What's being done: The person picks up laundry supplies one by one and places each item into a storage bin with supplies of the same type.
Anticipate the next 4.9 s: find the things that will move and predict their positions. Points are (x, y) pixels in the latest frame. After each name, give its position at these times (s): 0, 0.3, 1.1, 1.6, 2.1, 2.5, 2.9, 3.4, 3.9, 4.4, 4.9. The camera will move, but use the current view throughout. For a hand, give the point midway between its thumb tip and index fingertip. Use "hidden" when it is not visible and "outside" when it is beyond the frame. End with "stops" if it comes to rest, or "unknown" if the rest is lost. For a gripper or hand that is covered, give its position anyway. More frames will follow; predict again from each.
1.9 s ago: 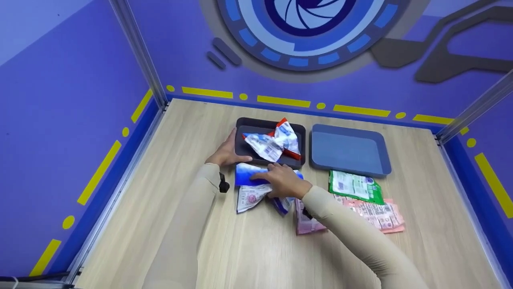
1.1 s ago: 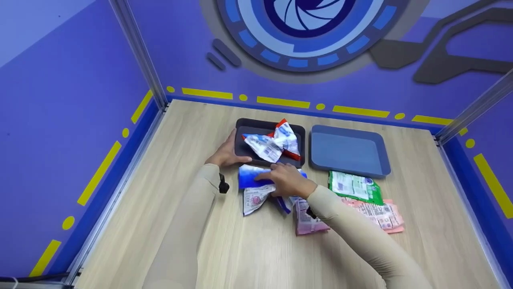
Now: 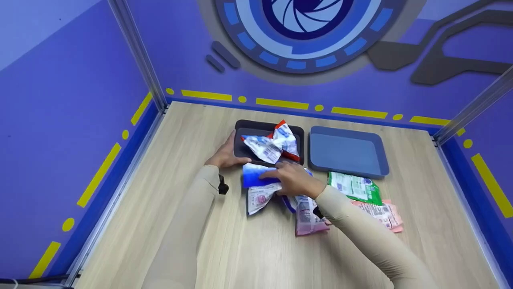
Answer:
blue and white detergent pouch: (273, 187) (272, 186) (273, 178) (274, 170) (276, 163) (276, 160) (276, 156) (275, 152) (275, 147) (276, 143) (276, 140)
right hand: (270, 189) (270, 189) (272, 181) (275, 174) (276, 168) (276, 163) (276, 159) (275, 155) (276, 151) (277, 145) (278, 141)

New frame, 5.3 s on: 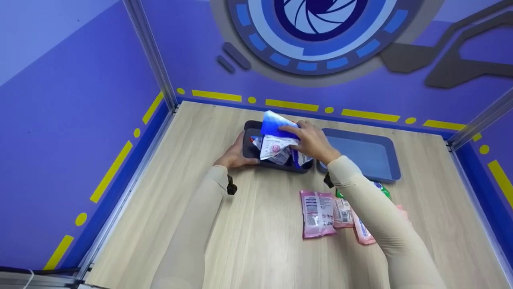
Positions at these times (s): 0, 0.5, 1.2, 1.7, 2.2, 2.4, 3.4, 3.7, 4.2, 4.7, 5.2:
right hand: (286, 140) (286, 137) (286, 136) (285, 137) (282, 138) (282, 139) (277, 142) stops

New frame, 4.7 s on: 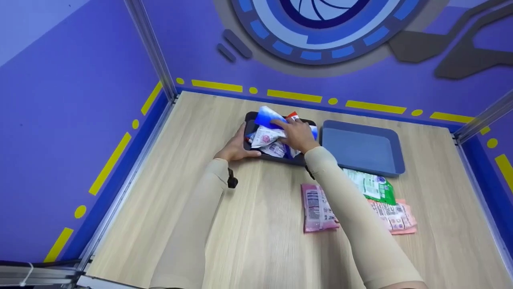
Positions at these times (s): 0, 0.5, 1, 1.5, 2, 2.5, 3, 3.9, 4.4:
right hand: (277, 134) (277, 134) (277, 134) (279, 135) (286, 138) (303, 143) (316, 155) (325, 183) (325, 191)

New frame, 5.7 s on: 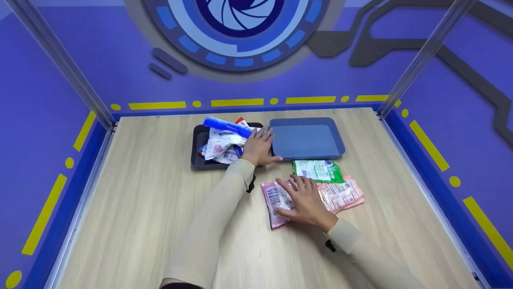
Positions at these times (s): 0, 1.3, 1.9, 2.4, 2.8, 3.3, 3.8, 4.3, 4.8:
right hand: (278, 197) (275, 205) (275, 205) (276, 206) (277, 208) (277, 209) (277, 211) (279, 213) (284, 213)

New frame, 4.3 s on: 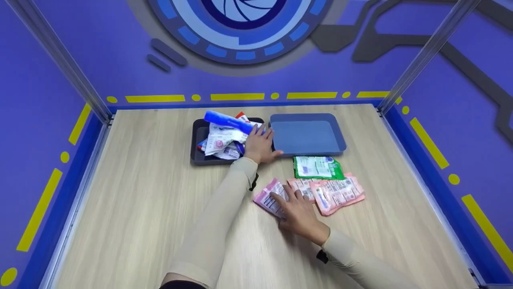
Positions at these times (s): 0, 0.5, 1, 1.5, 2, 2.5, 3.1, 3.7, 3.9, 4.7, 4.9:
purplish-pink packet: (278, 200) (282, 200) (286, 196) (290, 192) (297, 181) (302, 170) (309, 155) (313, 147) (314, 145) (318, 136) (320, 134)
right hand: (280, 209) (285, 210) (289, 208) (294, 203) (299, 193) (306, 182) (314, 166) (316, 157) (317, 156) (322, 147) (323, 145)

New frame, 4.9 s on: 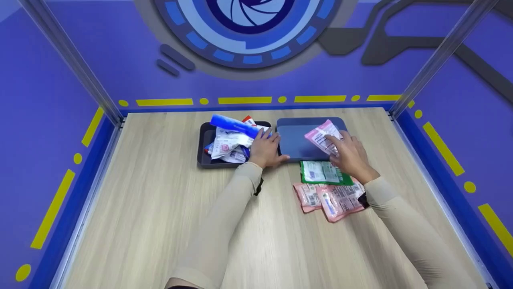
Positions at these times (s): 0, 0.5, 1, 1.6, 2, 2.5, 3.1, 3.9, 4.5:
right hand: (330, 149) (334, 144) (337, 141) (335, 140) stops

